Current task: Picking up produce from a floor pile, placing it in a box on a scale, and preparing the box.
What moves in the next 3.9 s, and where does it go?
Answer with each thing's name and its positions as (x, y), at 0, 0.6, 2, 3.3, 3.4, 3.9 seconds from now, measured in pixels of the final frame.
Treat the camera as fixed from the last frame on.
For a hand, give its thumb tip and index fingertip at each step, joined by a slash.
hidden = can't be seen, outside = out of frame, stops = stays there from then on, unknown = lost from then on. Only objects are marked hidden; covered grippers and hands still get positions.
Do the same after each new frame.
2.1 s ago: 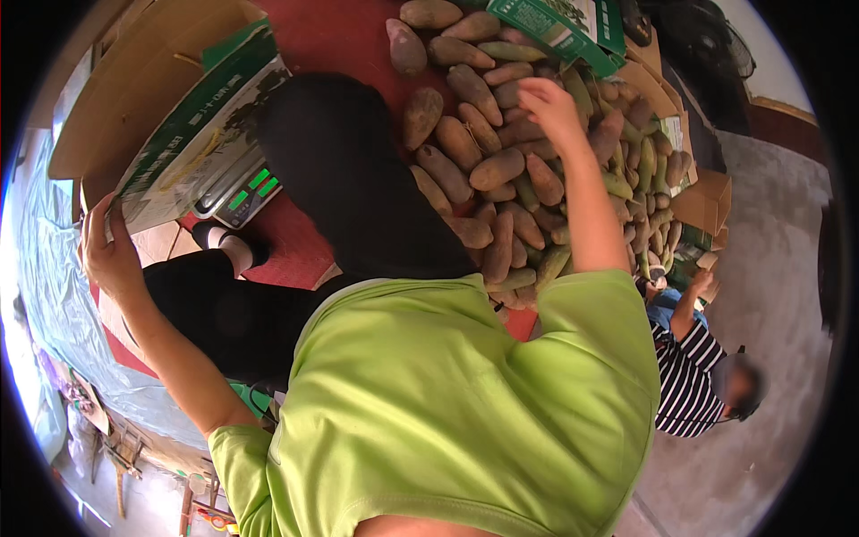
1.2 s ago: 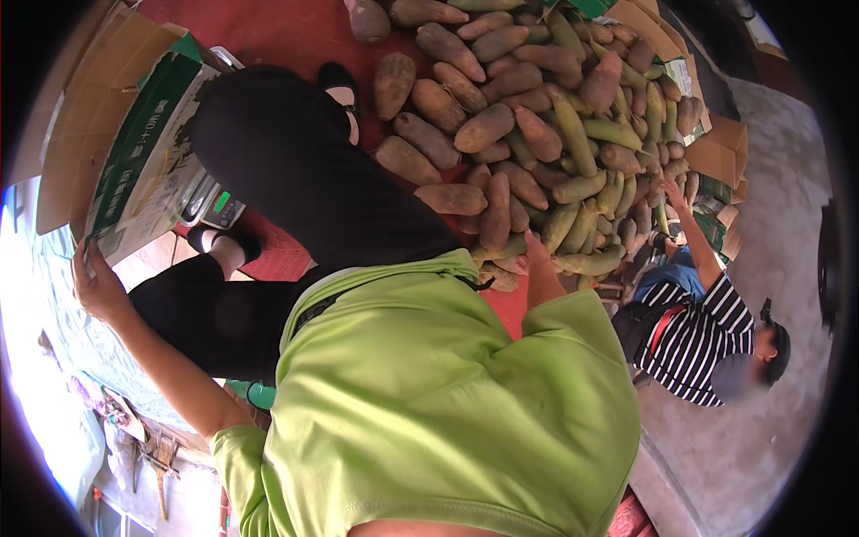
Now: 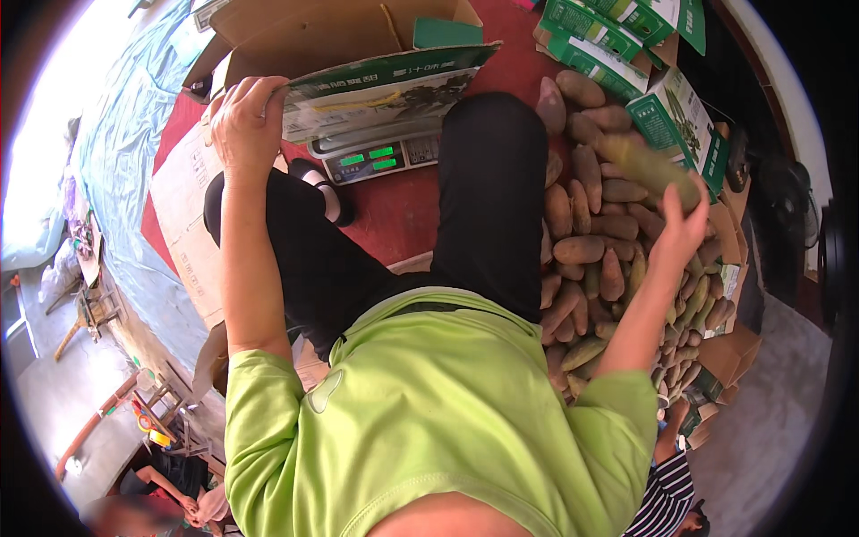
thick green radish: (647, 166) (329, 48) hidden hidden hidden hidden
long pale green radish: hidden hidden (586, 347) (612, 136) (609, 119) (331, 47)
left hand: (281, 88)/(283, 82) (281, 89)/(283, 82) (264, 85)/(263, 75) (281, 87)/(284, 79) stops
right hand: (673, 186)/(688, 172) outside (572, 343)/(568, 350) (603, 190)/(601, 173) (603, 174)/(601, 155) (474, 12)/outside

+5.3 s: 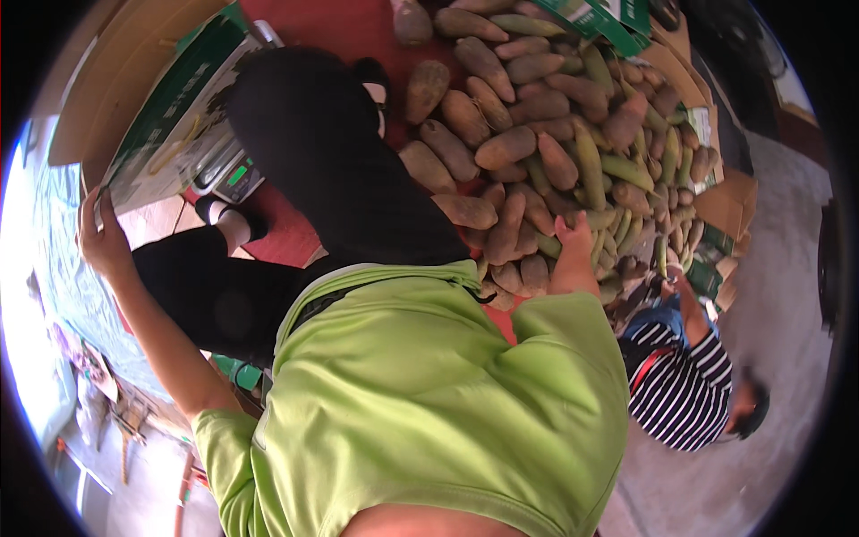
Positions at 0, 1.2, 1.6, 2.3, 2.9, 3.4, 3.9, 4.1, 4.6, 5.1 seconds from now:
green and white cardboard produce box: (161, 114) (163, 134) (160, 135) (152, 138) (137, 125) (130, 118) (105, 120) (91, 128) (73, 155) (97, 305)
long pale green radish: (595, 219) (502, 129) outside (158, 106) (158, 106) (158, 106) (158, 106) (158, 106) (118, 134) (103, 280)
left hand: (102, 198)/(97, 191) (105, 192)/(103, 184) (106, 190)/(105, 181) (109, 190)/(106, 183) (62, 243)/(60, 235) (92, 253)/(96, 245) (76, 236)/(82, 222) (101, 219)/(96, 211) (89, 259)/(87, 257) (128, 385)/(128, 387)
right hand: (581, 210)/(570, 213) (508, 162)/(493, 160) outside outside outside (246, 4)/(261, 4) outside outside (99, 34)/(101, 23) (71, 244)/(71, 237)

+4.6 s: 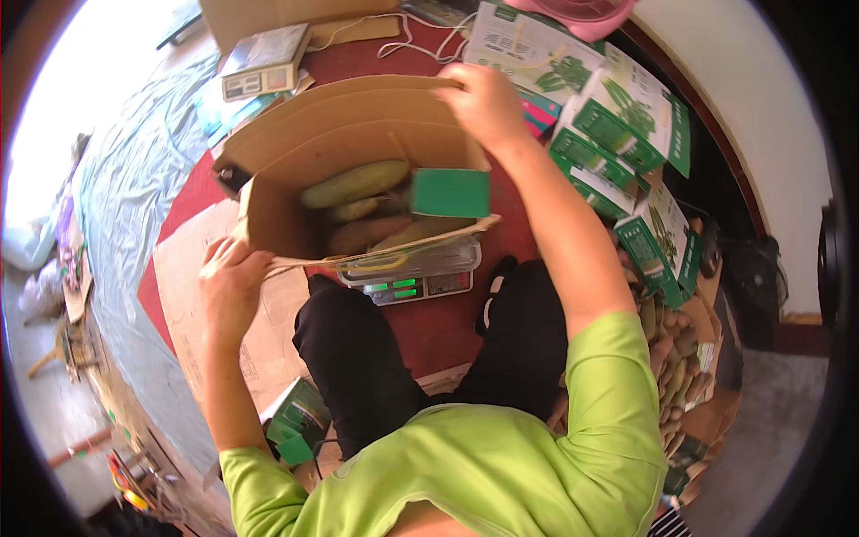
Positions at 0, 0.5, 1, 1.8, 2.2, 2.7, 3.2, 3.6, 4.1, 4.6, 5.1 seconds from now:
green and white cardboard produce box: (365, 181) (208, 293) (204, 377) stops
green and white cardboard produce box: (634, 114) (634, 114) (634, 114) (634, 114) (634, 114) (632, 114) (637, 140) (649, 195) (597, 181) (368, 168) (403, 198)
long pale green radish: (354, 184) (220, 272) (209, 366) stops
left hand: (268, 265)/(266, 261) (169, 377)/(168, 379) (187, 440)/(181, 439) (429, 271)/(435, 261) (409, 286)/(408, 270) (413, 277)/(411, 260) (417, 279)/(416, 260) (412, 282)/(413, 262) (394, 249)/(396, 202) (332, 225)/(268, 189) (384, 261)/(386, 256)
right hand: (437, 94)/(439, 83) (227, 215)/(229, 207) (216, 298)/(219, 286) (572, 189)/(569, 189) (609, 191)/(614, 189) (623, 153)/(628, 157) (643, 192)/(645, 198) (678, 249)/(681, 249) (648, 241)/(655, 227) (510, 186)/(502, 168) (505, 181)/(499, 178)

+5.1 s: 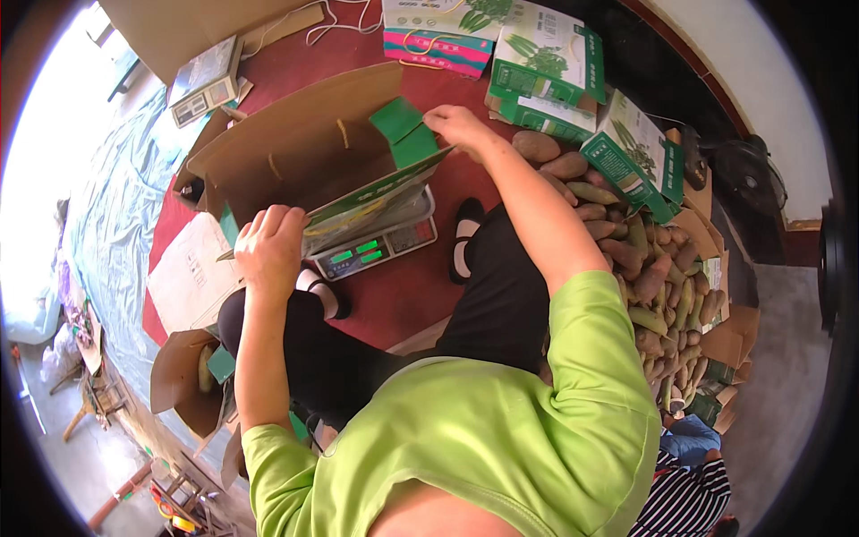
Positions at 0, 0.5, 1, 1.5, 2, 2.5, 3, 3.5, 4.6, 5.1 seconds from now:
green and white cardboard produce box: (322, 164) (335, 158) (349, 164) (342, 174) (343, 171) (348, 177) (338, 175) (338, 180) (341, 174) (322, 171)
brownish radish: hidden hidden hidden (553, 345) (548, 358) (557, 343) (561, 191) (346, 111) hidden hidden
left hand: (301, 222)/(300, 217) (295, 213)/(294, 204) (268, 214)/(265, 208) (261, 217)/(259, 207) (261, 212)/(258, 202) (268, 217)/(271, 207) (275, 215)/(277, 209) (271, 222)/(272, 217) (254, 217)/(254, 207) (244, 212)/(237, 201)
right hand: (424, 122)/(421, 121) (444, 108)/(443, 98) (554, 234)/(553, 228) (541, 351)/(542, 347) (542, 370)/(557, 364) (542, 362)/(566, 349) (547, 219)/(569, 185) (384, 118)/(369, 88) (585, 308)/(586, 300) (540, 419)/(543, 415)

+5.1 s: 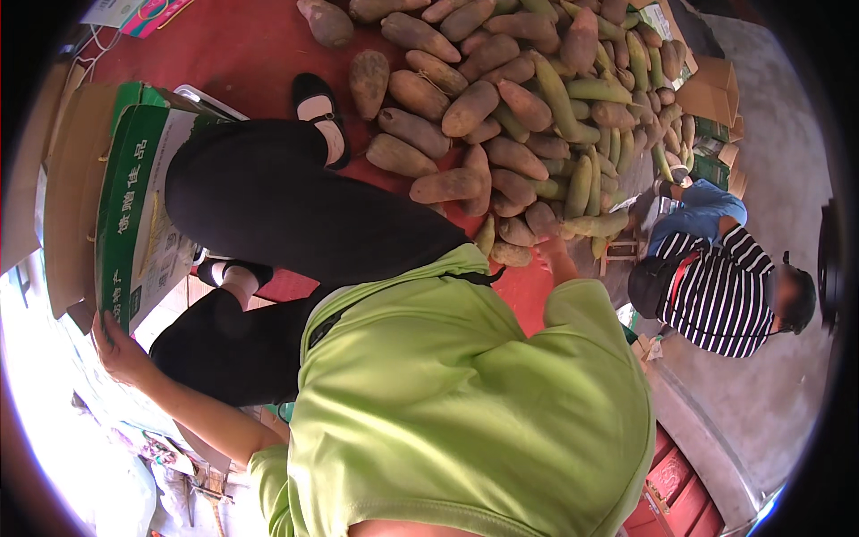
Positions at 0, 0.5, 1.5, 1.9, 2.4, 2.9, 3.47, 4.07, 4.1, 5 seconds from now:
green and white cardboard produce box: (127, 208) (122, 207) (122, 204) (124, 200) (123, 205) (112, 237) (117, 208) (120, 204) (120, 206) (117, 218)
small green radish: (485, 236) (485, 236) (478, 246) (475, 243) (382, 134) (39, 170) hidden hidden hidden hidden
tapered reddish radish: (525, 106) (525, 106) (525, 106) (525, 106) (525, 106) (525, 106) (525, 106) (523, 101) (523, 100) (491, 130)
right hand: (533, 245)/(534, 238) (487, 240)/(492, 226) (471, 225)/(472, 223) (468, 230)/(465, 226) (444, 115)/(437, 108) unknown

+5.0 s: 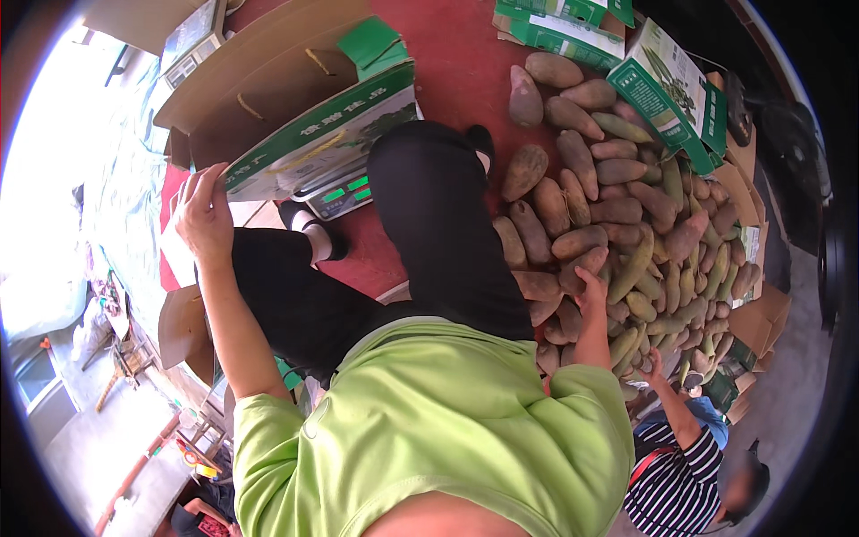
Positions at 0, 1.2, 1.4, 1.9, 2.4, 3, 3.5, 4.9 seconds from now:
long curved green radish: (634, 264) (634, 264) (634, 264) (640, 248) (634, 257) (605, 254) (583, 129) hidden
right hand: (577, 269)/(582, 268) (324, 61)/(314, 46) (491, 82)/(490, 65) (624, 250)/(647, 245) (619, 263)/(642, 263) (595, 263)/(616, 251) (579, 142)/(600, 112) (604, 270)/(621, 267)

